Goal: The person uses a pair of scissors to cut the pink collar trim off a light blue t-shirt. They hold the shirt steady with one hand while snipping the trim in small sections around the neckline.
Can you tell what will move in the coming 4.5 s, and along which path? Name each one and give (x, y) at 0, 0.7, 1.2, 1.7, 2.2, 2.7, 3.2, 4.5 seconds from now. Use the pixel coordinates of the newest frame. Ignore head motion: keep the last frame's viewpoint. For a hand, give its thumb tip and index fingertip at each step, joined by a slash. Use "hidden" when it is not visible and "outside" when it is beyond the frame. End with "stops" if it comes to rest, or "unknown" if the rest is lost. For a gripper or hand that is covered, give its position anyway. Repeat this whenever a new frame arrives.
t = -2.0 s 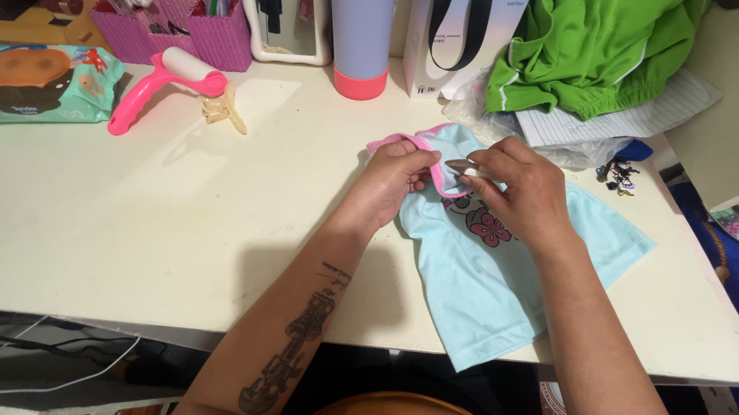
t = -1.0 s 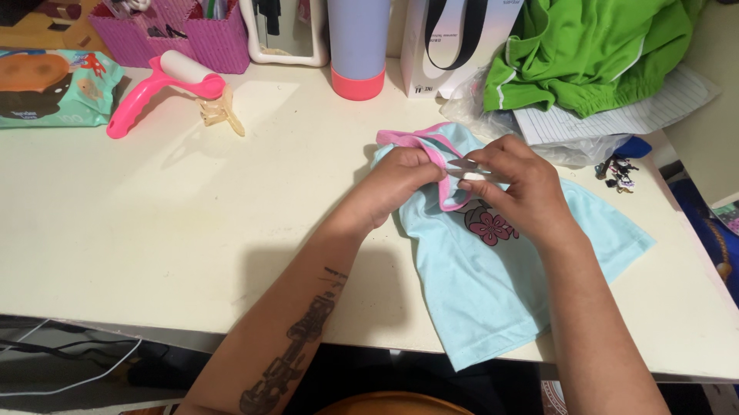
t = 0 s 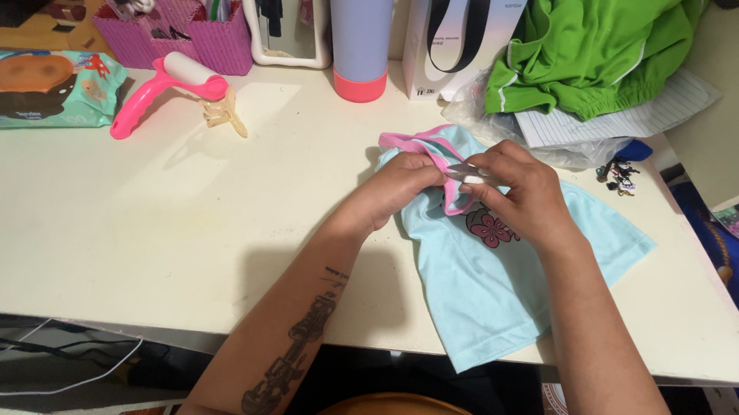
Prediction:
small white-handled snipping scissors: (475, 175) (487, 165) (480, 169) (479, 171) (488, 167) (480, 171) (433, 211) (468, 178)
left hand: (444, 174)/(455, 181) (435, 150)/(446, 144) (450, 172)/(462, 163) (447, 174)/(461, 163) (450, 174)/(458, 166) (451, 179)/(462, 165) (433, 161)/(426, 157) (415, 139)/(431, 146)
right hand: (468, 190)/(472, 165) (473, 179)/(478, 149) (471, 185)/(476, 156) (471, 187)/(476, 160) (474, 181)/(477, 158) (464, 185)/(467, 160) (444, 223)/(433, 193) (463, 195)/(463, 160)

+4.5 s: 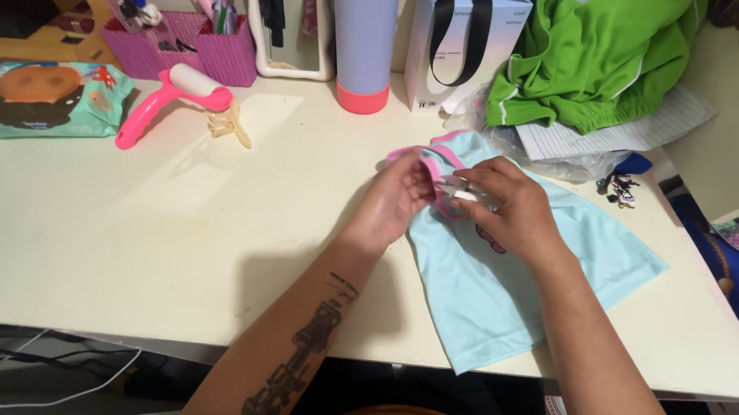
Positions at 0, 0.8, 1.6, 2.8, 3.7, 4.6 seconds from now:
left hand: (414, 152)/(429, 160) (418, 147)/(421, 151) (426, 151)/(428, 159) (423, 150)/(425, 158) (430, 154)/(436, 164) (432, 155)/(446, 165)
right hand: (461, 208)/(460, 174) (456, 191)/(462, 162) stops

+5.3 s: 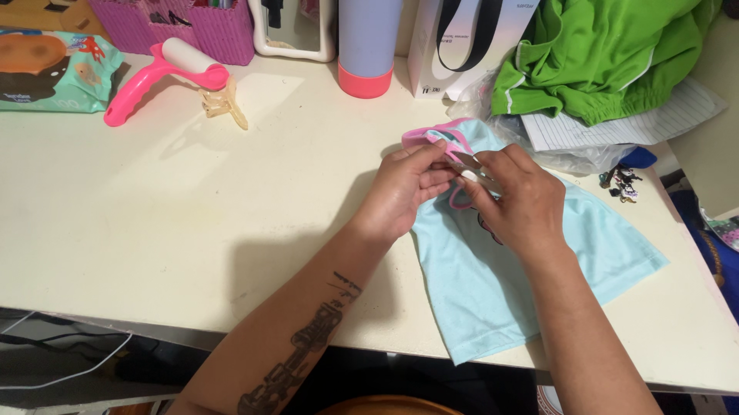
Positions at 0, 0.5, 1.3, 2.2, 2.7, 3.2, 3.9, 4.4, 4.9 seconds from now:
small white-handled snipping scissors: (475, 172) (474, 172) (477, 170) (505, 161) (495, 175) (480, 184) (478, 179) stops
left hand: (438, 143)/(452, 152) (437, 142)/(450, 150) (438, 148)/(454, 150) (446, 176)/(445, 136) (449, 169)/(454, 165) (453, 176)/(458, 172) stops
right hand: (463, 182)/(478, 160) (463, 182)/(479, 160) (463, 180)/(482, 162) (475, 176)/(477, 167) (473, 185)/(483, 164) (464, 199)/(472, 176) (464, 194)/(467, 172) stops

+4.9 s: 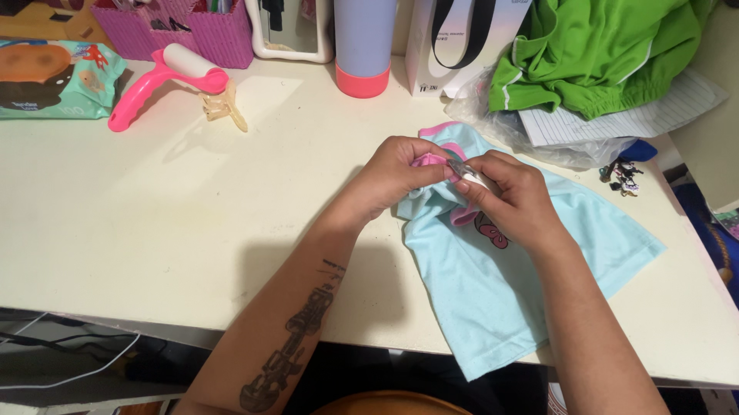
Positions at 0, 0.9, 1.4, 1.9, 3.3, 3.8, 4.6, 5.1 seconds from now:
small white-handled snipping scissors: (472, 176) (470, 175) (469, 177) (469, 181) (470, 188) (473, 186) (485, 174) (499, 170)
left hand: (451, 172)/(457, 168) (439, 149)/(448, 162) (446, 159)/(453, 169) (441, 159)/(449, 173) (447, 189)/(453, 185) (449, 190)/(456, 186) (424, 141)/(427, 142) (430, 158)/(440, 157)
right hand: (457, 189)/(460, 174) (457, 193)/(465, 161) (456, 192)/(466, 168) (458, 197)/(466, 170) (458, 204)/(455, 185) (460, 201)/(456, 184) (473, 187)/(476, 162) (484, 186)/(490, 153)

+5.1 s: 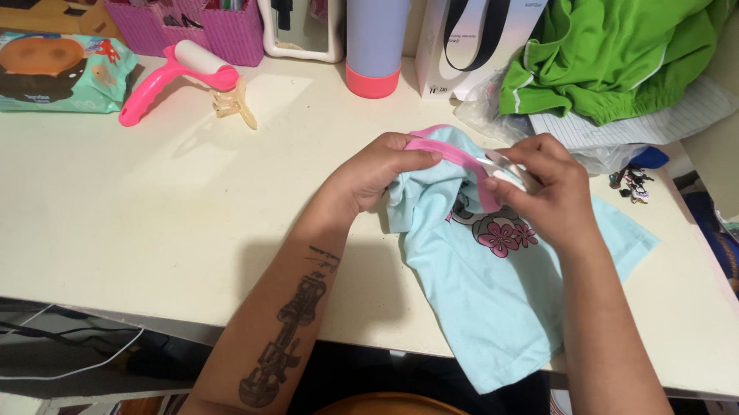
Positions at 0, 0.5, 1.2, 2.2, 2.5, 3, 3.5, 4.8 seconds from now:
small white-handled snipping scissors: (506, 172) (478, 174) (477, 176) (474, 180) (475, 181) (492, 183) (488, 187) (480, 178)
left hand: (436, 159)/(446, 158) (441, 172)/(454, 172) (434, 163)/(445, 168) (445, 159)/(456, 171) (445, 159)/(456, 174) (451, 181)/(452, 174) (449, 177)/(457, 172) (449, 165)/(434, 154)
right hand: (490, 188)/(496, 155) (467, 188)/(470, 152) (468, 191)/(468, 162) (463, 196)/(467, 167) (464, 195)/(470, 168) (479, 201)/(477, 174) (472, 203)/(472, 179) (467, 195)/(468, 174)

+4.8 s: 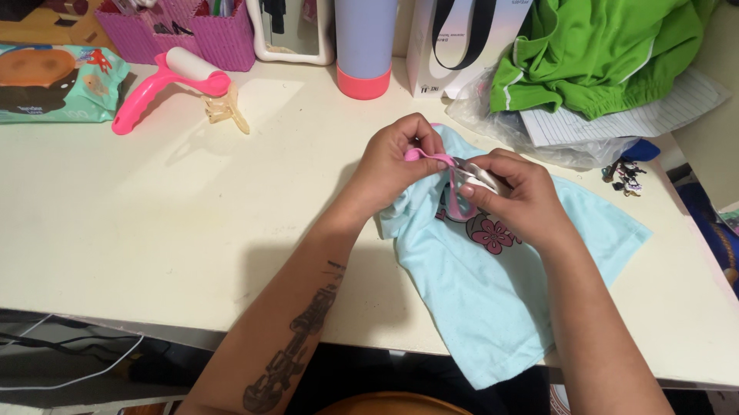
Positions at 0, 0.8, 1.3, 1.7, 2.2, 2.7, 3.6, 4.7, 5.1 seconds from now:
small white-handled snipping scissors: (476, 176) (473, 172) (473, 180) (496, 167) (522, 162) (477, 179) stops
left hand: (445, 165)/(429, 154) (452, 163)/(438, 153) (454, 176)/(451, 164) (444, 164)/(449, 153) (436, 167)/(440, 162) (429, 161)/(440, 163) (434, 160)/(447, 165) (433, 158)/(450, 163) (442, 185)/(454, 180)
right hand: (463, 194)/(464, 173) (458, 185)/(468, 161) (462, 198)/(467, 176) (470, 179)/(480, 152) (483, 176)/(493, 161) (468, 194)/(481, 166) (462, 191)/(472, 165) (462, 187)/(473, 168) (460, 199)/(469, 167)

